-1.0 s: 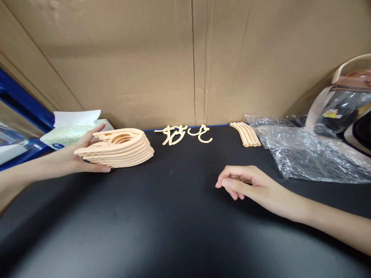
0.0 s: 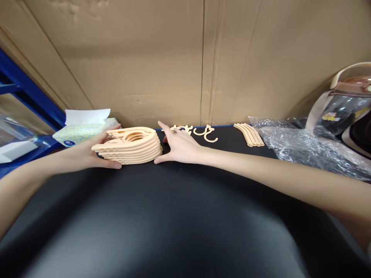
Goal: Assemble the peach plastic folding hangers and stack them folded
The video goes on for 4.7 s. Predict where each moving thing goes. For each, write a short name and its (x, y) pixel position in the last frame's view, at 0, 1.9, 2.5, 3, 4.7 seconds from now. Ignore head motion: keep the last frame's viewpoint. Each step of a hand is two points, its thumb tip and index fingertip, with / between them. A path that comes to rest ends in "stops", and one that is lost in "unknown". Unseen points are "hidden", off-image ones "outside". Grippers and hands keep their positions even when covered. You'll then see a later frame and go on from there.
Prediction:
peach hanger arm with notched head: (172, 129) (172, 129) hidden hidden (186, 121)
left hand: (122, 161)/(124, 129) (137, 161)/(134, 114) (183, 125)/(178, 128) unknown
right hand: (155, 162)/(158, 122) (217, 182)/(207, 169) (228, 185)/(215, 172) stops

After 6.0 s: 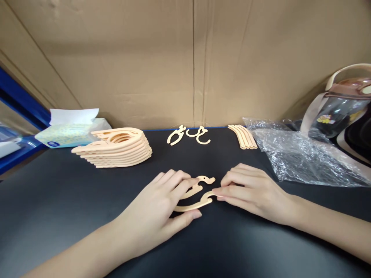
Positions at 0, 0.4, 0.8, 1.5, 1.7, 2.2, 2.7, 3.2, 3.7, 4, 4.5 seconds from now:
peach hanger arm with notched head: (196, 205) (196, 202) (197, 193) (197, 186) (197, 185) (197, 185) (196, 185) (196, 185) (196, 185) (196, 185) (192, 188)
peach hanger arm with notched head: (195, 189) (195, 189) (195, 185) (202, 173) (202, 173) (202, 172) (202, 172) (202, 171) (198, 177) (198, 177) (194, 180)
left hand: (198, 209)/(202, 186) (196, 208)/(203, 186) (192, 198)/(206, 181) (188, 191)/(203, 178) (186, 187)/(200, 177) (184, 186)/(201, 177) (185, 187)/(201, 178) (186, 190)/(200, 178) (182, 179)/(191, 175) (175, 176)/(192, 168) (199, 137)/(199, 135)
right hand: (221, 197)/(214, 195) (222, 194)/(210, 193) (221, 186)/(207, 186) (219, 187)/(206, 181) (219, 185)/(205, 178) (220, 185)/(203, 181) (219, 186)/(205, 179) (219, 185)/(206, 179) (220, 182)/(207, 175) (221, 180)/(210, 176) (222, 179)/(215, 174)

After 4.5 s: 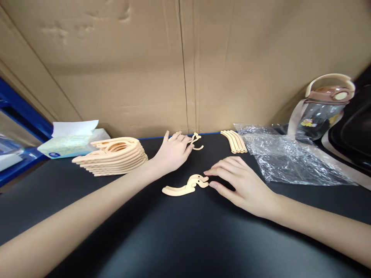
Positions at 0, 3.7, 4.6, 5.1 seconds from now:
peach hanger hook: (194, 144) hidden (150, 173) (151, 175)
curved peach hanger strip: (236, 141) (209, 142) (223, 155) (216, 163)
curved peach hanger strip: (240, 140) (213, 141) (225, 153) (218, 160)
pair of curved peach hanger strips: (231, 141) (202, 143) stops
right hand: (211, 183)/(205, 178) (211, 155)/(212, 151) (228, 159)/(232, 156) (228, 170)/(229, 166)

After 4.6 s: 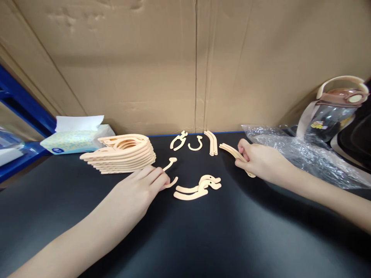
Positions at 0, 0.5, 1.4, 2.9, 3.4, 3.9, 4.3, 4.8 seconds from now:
peach hanger arm with notched head: (197, 194) (197, 194) (203, 194) (208, 227) stops
peach hanger arm with notched head: (197, 188) (197, 188) (203, 183) (210, 209) (205, 219) stops
peach hanger hook: (163, 171) (165, 173) (166, 176) (166, 176) (166, 174) (164, 179) (164, 178) (169, 175)
curved peach hanger strip: (235, 154) (230, 162) (224, 170) (220, 174) stops
curved peach hanger strip: (237, 152) (231, 159) (224, 166) (219, 170) stops
left hand: (163, 183)/(166, 189) (158, 186)/(167, 189) (190, 227)/(204, 197) (195, 266)/(210, 213) (173, 190)/(171, 187) (162, 197)/(158, 202) (163, 192)/(157, 205) (165, 175)/(160, 189)
right hand: (240, 158)/(244, 156) (242, 170)/(244, 166) (234, 172)/(235, 171) (225, 219)/(232, 208) (229, 186)/(238, 191) (229, 183)/(236, 190) stops

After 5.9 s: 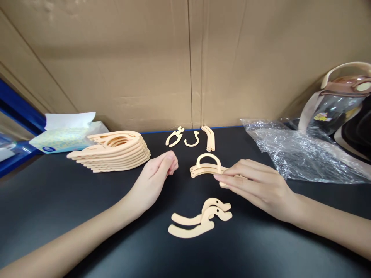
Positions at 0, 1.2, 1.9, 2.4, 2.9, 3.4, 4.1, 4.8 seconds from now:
peach hanger hook: (212, 156) (227, 133) (239, 133) (237, 136) (231, 143) (229, 146) (199, 152) (206, 149)
curved peach hanger strip: (212, 171) (216, 175) (207, 160) (174, 190) (168, 189) (180, 177) (185, 181) (193, 180)
left hand: (175, 154)/(172, 174) (192, 177)/(186, 180) (183, 158)/(181, 166) (177, 152)/(177, 156) (188, 160)/(185, 157) (191, 176)/(194, 164) (186, 185)/(181, 193) (193, 185)/(192, 190)
right hand: (228, 183)/(213, 182) (229, 161)/(215, 154) (225, 163)/(221, 155) (224, 165)/(220, 156) (220, 175)/(217, 164) (224, 164)/(214, 163) (198, 169)/(194, 164) (203, 166)/(201, 164)

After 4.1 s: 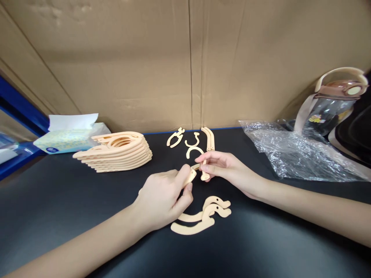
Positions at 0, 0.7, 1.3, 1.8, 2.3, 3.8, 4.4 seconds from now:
peach hanger hook: (200, 151) (206, 148) (207, 148) (205, 152) (205, 152) (209, 153) (209, 154)
curved peach hanger strip: (188, 179) (194, 179) (195, 183) (195, 184) (193, 182) (185, 186) (185, 186)
left hand: (188, 183)/(184, 191) (195, 184)/(193, 188) (193, 187)/(190, 196) (196, 185)/(198, 183) (193, 184)/(203, 174) (190, 186)/(199, 177) (189, 186)/(197, 180)
right hand: (199, 168)/(195, 164) (204, 165)/(202, 163) (206, 167)/(205, 163) (204, 169)/(200, 165) (202, 170)/(201, 172) (199, 172)/(200, 174) (199, 174)/(200, 176)

